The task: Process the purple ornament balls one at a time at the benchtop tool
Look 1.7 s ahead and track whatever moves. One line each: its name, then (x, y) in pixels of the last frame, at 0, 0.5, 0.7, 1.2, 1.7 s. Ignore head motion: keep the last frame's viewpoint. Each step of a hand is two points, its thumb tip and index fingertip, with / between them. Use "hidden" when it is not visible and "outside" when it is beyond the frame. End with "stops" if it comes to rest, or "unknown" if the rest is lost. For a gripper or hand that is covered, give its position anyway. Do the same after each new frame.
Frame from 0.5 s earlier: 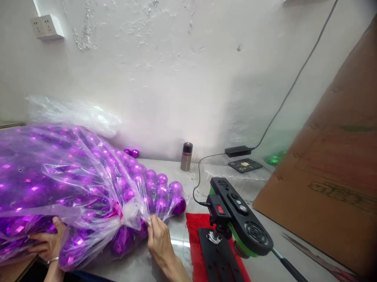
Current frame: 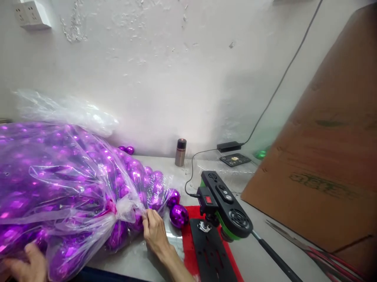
purple ornament ball: (179, 216) (179, 216) (179, 216) (184, 233) (183, 229)
right hand: (139, 216)/(143, 220) (147, 214)/(145, 212) (148, 213)/(146, 213) (173, 244)/(167, 221) (170, 230)/(172, 210)

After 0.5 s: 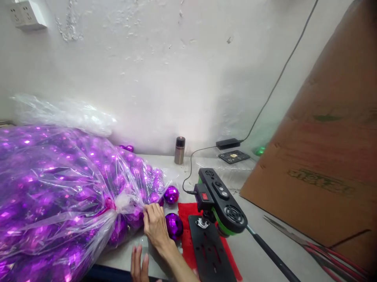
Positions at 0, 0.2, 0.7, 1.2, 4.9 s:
purple ornament ball: (174, 226) (174, 226) (178, 229) (178, 225) (167, 216)
purple ornament ball: (122, 148) (122, 148) (122, 148) (122, 148) (97, 127)
purple ornament ball: (130, 149) (130, 149) (130, 149) (130, 149) (131, 160)
left hand: (148, 253)/(136, 234) (148, 248)/(134, 234) (151, 229)/(159, 213) (150, 230)/(158, 227) (93, 121)/(102, 125)
right hand: (145, 212)/(143, 210) (146, 211)/(144, 211) (171, 240)/(165, 219) (168, 227)/(170, 208) (121, 163)/(139, 152)

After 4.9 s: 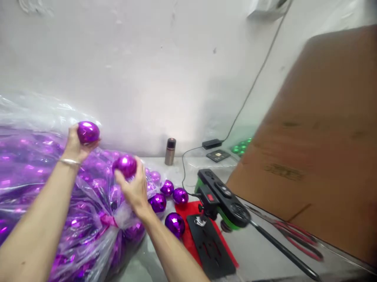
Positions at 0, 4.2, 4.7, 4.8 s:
purple ornament ball: (88, 132) (187, 243) (195, 246) (196, 246)
purple ornament ball: (125, 167) (160, 239) stops
left hand: (78, 123)/(87, 127) (211, 251)/(187, 229) (219, 255)/(197, 229) (219, 256)/(195, 228)

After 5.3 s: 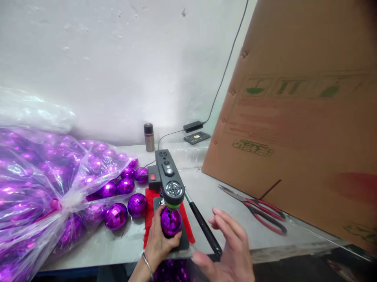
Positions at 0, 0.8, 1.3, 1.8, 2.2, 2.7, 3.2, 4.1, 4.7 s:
purple ornament ball: (137, 205) (137, 205) (137, 205) (137, 205) (137, 205) (137, 205) (137, 205) (163, 221) (171, 223)
left hand: (177, 230)/(164, 206) (177, 233)/(166, 209) (178, 234)/(167, 209) (178, 233)/(166, 209) (178, 231)/(167, 208) (175, 235)/(161, 211) (157, 247)/(149, 224) (165, 228)/(154, 210) (175, 228)/(165, 207)
right hand: (201, 252)/(218, 217) (198, 215)/(194, 237) (200, 217)/(193, 240) (199, 217)/(193, 238) (199, 216)/(191, 238) (197, 197)/(191, 222) (196, 205)/(190, 229) (195, 197)/(190, 223) (195, 200)/(190, 224)

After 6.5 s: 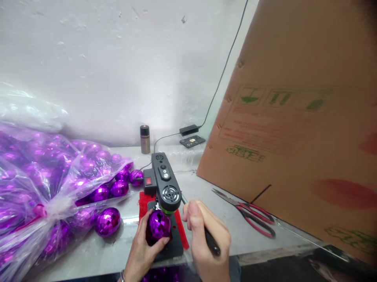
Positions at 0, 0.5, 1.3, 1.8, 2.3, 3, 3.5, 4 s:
purple ornament ball: (159, 226) (164, 228) (166, 229) (166, 228) (166, 228) (166, 227) (157, 242) hidden
left hand: (163, 235)/(152, 211) (170, 238)/(159, 212) (171, 239)/(161, 213) (171, 238)/(161, 212) (171, 237)/(161, 213) (171, 235)/(160, 212) (170, 251)/(153, 223) (112, 240)/(109, 233)
right hand: (193, 204)/(187, 229) (193, 205)/(187, 232) (196, 220)/(185, 245) (196, 222)/(188, 249) (196, 223)/(186, 246) (195, 227)/(185, 248) (194, 206)/(187, 234) (192, 210)/(184, 231)

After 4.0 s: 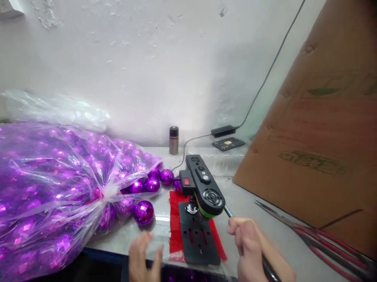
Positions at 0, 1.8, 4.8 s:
purple ornament ball: (144, 213) hidden (199, 232)
right hand: (243, 220)/(230, 240) (241, 221)/(235, 242) (245, 235)/(229, 254)

